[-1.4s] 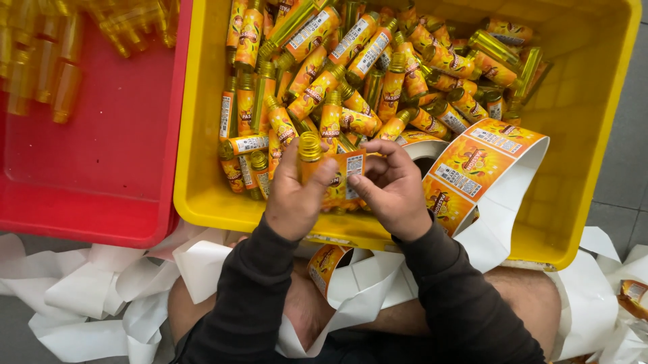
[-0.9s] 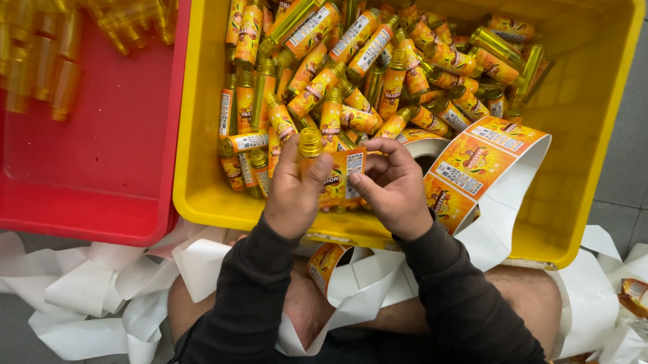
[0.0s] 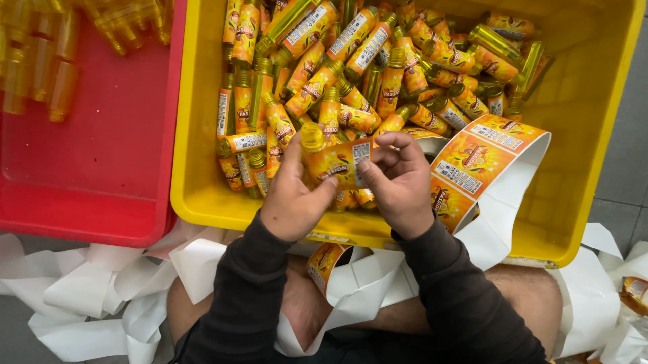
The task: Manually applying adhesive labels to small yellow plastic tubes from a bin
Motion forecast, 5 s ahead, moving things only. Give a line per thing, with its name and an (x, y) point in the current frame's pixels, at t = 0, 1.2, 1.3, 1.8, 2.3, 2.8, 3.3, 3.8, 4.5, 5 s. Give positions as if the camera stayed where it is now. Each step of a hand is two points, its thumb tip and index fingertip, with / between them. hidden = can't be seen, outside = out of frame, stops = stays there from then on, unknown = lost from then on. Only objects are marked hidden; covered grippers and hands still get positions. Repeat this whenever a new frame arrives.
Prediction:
yellow plastic tube: (319, 157) (313, 162) (312, 163) (310, 157) (304, 154) (288, 151) (295, 154) (299, 154) (307, 151) (307, 160)
orange adhesive label: (342, 165) (335, 173) (335, 173) (330, 162) (326, 160) (312, 161) (316, 170) (319, 170) (320, 155) (312, 166)
left hand: (331, 182)/(319, 129) (333, 166)/(330, 148) (332, 159)/(327, 149) (332, 169)/(328, 147) (324, 163)/(317, 140) (306, 147)/(301, 130) (317, 162)/(309, 142) (323, 159)/(314, 140) (322, 156)/(316, 129) (323, 164)/(320, 150)
right hand: (360, 164)/(377, 139) (346, 178)/(361, 141) (345, 180)/(358, 142) (340, 184)/(352, 141) (335, 188)/(343, 147) (339, 185)/(347, 147) (338, 197)/(342, 148) (336, 197)/(345, 144) (342, 173)/(352, 143) (350, 165)/(357, 141)

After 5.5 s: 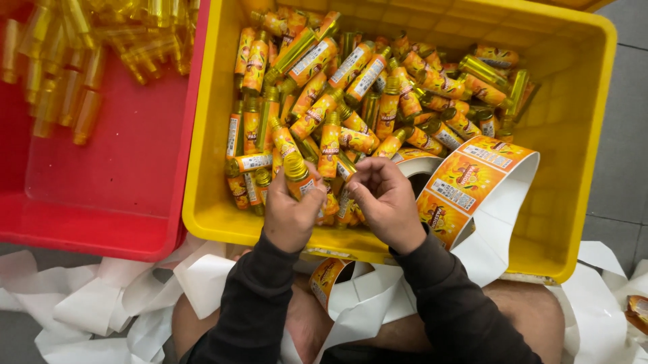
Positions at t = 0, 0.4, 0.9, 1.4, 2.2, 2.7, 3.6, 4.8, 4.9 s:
yellow plastic tube: (302, 184) (300, 190) (304, 177) (299, 164) stops
roll of orange labels on white backing strip: (462, 182) (462, 182) (462, 182) (462, 182) (441, 187) (435, 164) (360, 253) (438, 243) (453, 231)
orange adhesive label: (304, 189) (304, 197) (305, 182) (300, 167) stops
left hand: (322, 189)/(320, 181) (315, 182)/(316, 181) (321, 172)/(320, 174) (323, 182)/(281, 144) (321, 165)/(289, 169) (340, 237)/(312, 217) outside/(339, 361) outside outside
right hand: (352, 184)/(358, 164) (351, 183)/(355, 165) (355, 176)/(358, 166) (364, 179)/(366, 176) (493, 219)/(527, 193) (491, 213)/(541, 179) outside/(375, 360) (543, 340)/(546, 324) (565, 326)/(569, 315)

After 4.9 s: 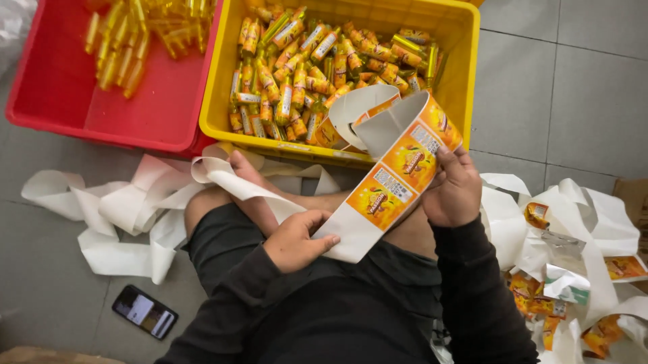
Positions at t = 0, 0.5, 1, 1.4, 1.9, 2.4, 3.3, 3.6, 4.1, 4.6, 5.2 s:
yellow plastic tube: hidden hidden hidden hidden hidden hidden (204, 64) (246, 64) (242, 59) (234, 47) (235, 46)
roll of orange labels on white backing strip: (395, 152) (368, 151) (360, 132) (374, 119) stops
orange adhesive label: hidden hidden hidden hidden (162, 147) (134, 100) (272, 58) (285, 54) (280, 70) (281, 72) (269, 62)
left hand: (334, 242)/(339, 223) (337, 256)/(347, 234) (315, 264)/(336, 229) (291, 250)/(284, 187) (157, 160)/(130, 122) (142, 94)/(135, 76) (192, 74)/(186, 49) (235, 65)/(225, 48) (245, 66)/(231, 45) (235, 56)/(229, 36) (236, 57)/(230, 36)
right hand: (441, 149)/(444, 144) (344, 243)/(359, 213) (403, 219)/(390, 210) (376, 192)/(373, 175) (170, 140)/(172, 134) (147, 114)/(132, 96) (268, 68)/(276, 55) (285, 63)/(292, 51) (277, 78)/(285, 65) stops

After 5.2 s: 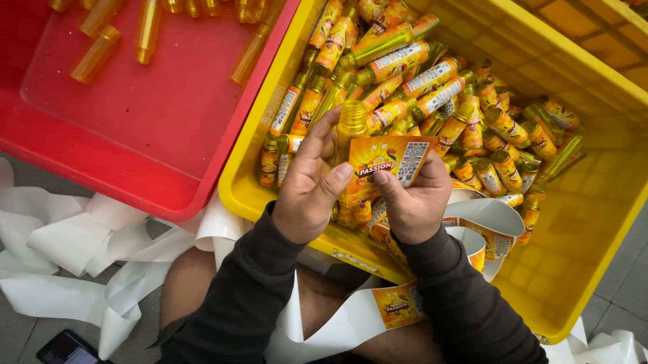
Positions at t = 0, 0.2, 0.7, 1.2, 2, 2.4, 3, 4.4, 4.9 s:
yellow plastic tube: (349, 136) (349, 137) (348, 143) (330, 152) (324, 156) (326, 149) (329, 161) (321, 158) (331, 166)
orange adhesive label: (389, 165) (385, 165) (380, 164) (362, 167) (347, 170) (344, 163) (337, 174) (324, 163) (334, 175)
left hand: (349, 169)/(342, 104) (352, 172)/(343, 105) (361, 176)/(343, 107) (336, 162)/(347, 128) (348, 172)/(342, 137) (337, 156)/(341, 139) (349, 160)/(347, 143) (357, 176)/(323, 114) (344, 187)/(345, 122)
right hand: (377, 177)/(396, 160) (377, 176)/(395, 160) (371, 177)/(390, 159) (375, 169)/(377, 155) (370, 166)/(382, 137) (366, 167)/(380, 136) (381, 159)/(388, 134) (380, 159)/(386, 136) (342, 198)/(360, 135)

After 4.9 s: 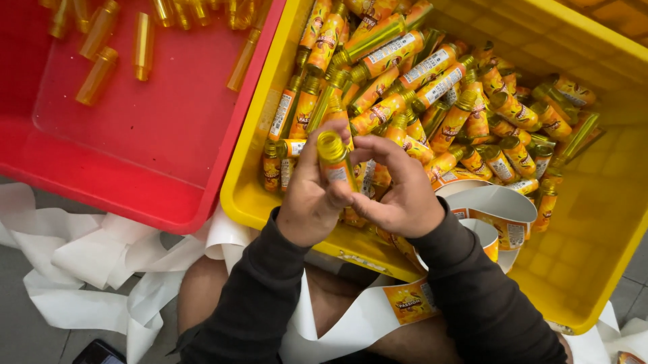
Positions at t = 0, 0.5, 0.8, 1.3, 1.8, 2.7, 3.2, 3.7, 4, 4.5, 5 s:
yellow plastic tube: (336, 167) (415, 130) (464, 107) stops
yellow plastic tube: (144, 47) (144, 47) (144, 47) (144, 47) (144, 47) (144, 47) (144, 47) (153, 12) (216, 104) (353, 205) (359, 193)
roll of orange labels on white backing strip: (490, 220) (490, 220) (470, 262) (458, 254) (475, 277) (473, 237) stops
orange adhesive label: (339, 175) (419, 132) (469, 105) stops
orange adhesive label: hidden hidden hidden hidden hidden outside (157, 146) (289, 188) (435, 194) (423, 223) (435, 226)
left hand: (340, 193)/(340, 126) (374, 182)/(377, 161) (390, 276)/(386, 247) (379, 306)/(371, 298) outside/(433, 345) outside (115, 118)/(89, 89) (167, 46)/(167, 35) (236, 149)/(203, 115) (355, 216)/(351, 169) (368, 230)/(348, 165)
right hand: (343, 201)/(356, 138) (497, 165)/(549, 143) (533, 294)/(555, 290) (472, 358)/(485, 355) outside outside (189, 148)/(182, 152) (317, 203)/(313, 196) (438, 229)/(454, 208) (432, 235)/(438, 214) (433, 236)/(438, 215)

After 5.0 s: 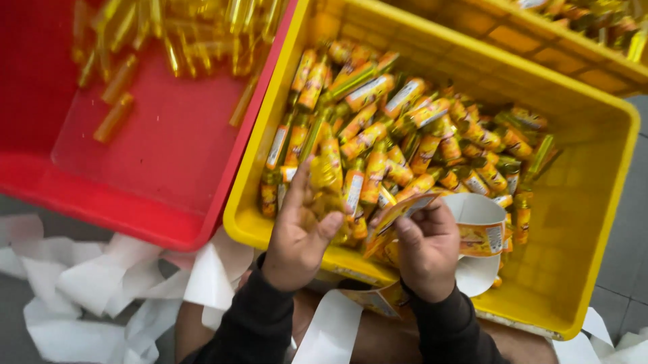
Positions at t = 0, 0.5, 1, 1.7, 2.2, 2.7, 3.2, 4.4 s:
yellow plastic tube: (328, 187) (330, 191) (338, 191) (343, 193) (348, 197) (344, 201) (338, 198) (333, 198)
orange adhesive label: (403, 215) (375, 215) (370, 211) (368, 211) (369, 210) (362, 210) (358, 206) (346, 204)
left hand: (337, 219)/(315, 161) (323, 211)/(324, 168) (341, 222)/(336, 172) (348, 226)/(339, 173) (354, 242)/(345, 178) (350, 234)/(346, 181) (356, 233)/(346, 182) (349, 210)/(343, 185)
right hand: (401, 225)/(405, 206) (384, 220)/(388, 207) (375, 218)/(381, 205) (374, 218)/(380, 203) (374, 219)/(380, 204) (361, 216)/(371, 211) (364, 219)/(369, 187) (356, 222)/(368, 182)

